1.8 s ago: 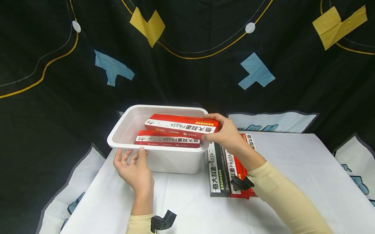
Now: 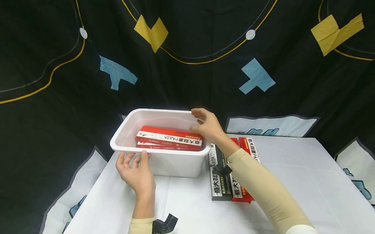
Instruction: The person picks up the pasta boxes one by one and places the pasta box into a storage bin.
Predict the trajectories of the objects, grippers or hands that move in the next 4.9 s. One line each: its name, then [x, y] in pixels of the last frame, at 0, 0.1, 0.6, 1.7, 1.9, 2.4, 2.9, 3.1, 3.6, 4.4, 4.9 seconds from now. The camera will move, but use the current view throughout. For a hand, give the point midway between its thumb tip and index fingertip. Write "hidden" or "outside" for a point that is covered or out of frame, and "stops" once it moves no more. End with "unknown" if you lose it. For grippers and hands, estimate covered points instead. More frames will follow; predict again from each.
red pasta box: [250, 151] [250, 151] [250, 151] [250, 151] [254, 168] [254, 163] [257, 162] [264, 164] [276, 166] [270, 138] [226, 130]
right hand: [187, 119] [189, 119] [206, 127] [249, 171] [250, 178] [255, 179] [260, 176] [267, 174] [286, 174] [286, 149] [248, 137]

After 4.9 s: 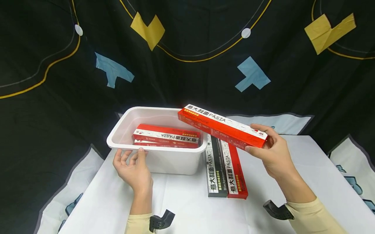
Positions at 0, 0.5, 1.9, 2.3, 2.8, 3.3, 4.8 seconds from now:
red pasta box: [222, 127] [188, 130] [164, 139] [162, 139] [165, 146] stops
right hand: [243, 134] [208, 130] [172, 136] [171, 137] [180, 129] [205, 135] [236, 176]

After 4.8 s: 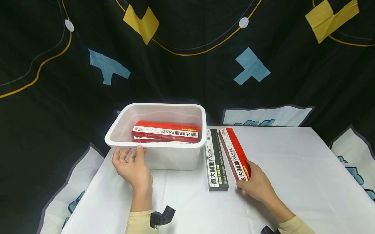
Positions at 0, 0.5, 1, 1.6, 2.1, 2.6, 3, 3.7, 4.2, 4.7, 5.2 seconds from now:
red pasta box: [236, 154] [238, 153] [250, 152] [262, 144] [262, 131] [236, 122] [198, 128] [167, 134] [159, 134] [158, 134] [161, 139]
right hand: [236, 170] [243, 169] [257, 160] [274, 151] [278, 138] [256, 126] [219, 126] [182, 129] [172, 129] [172, 129] [176, 126]

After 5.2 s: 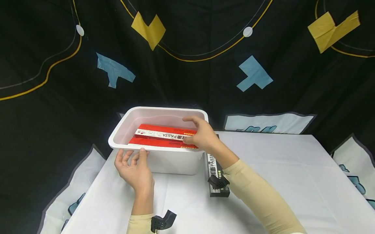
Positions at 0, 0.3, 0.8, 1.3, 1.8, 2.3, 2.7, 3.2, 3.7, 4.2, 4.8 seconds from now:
black pasta box: [214, 167] [214, 167] [214, 167] [217, 164] [218, 162] [234, 155] [241, 157] [257, 160] [269, 146] [241, 123] [197, 120]
right hand: [179, 130] [186, 130] [204, 143] [210, 172] [215, 180] [238, 163] [251, 162] [270, 164] [290, 149] [268, 126] [221, 117]

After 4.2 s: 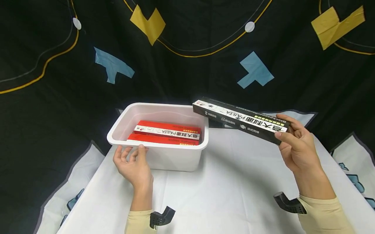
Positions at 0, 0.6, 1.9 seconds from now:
black pasta box: [241, 120] [197, 117] hidden
right hand: [268, 123] [221, 114] unknown

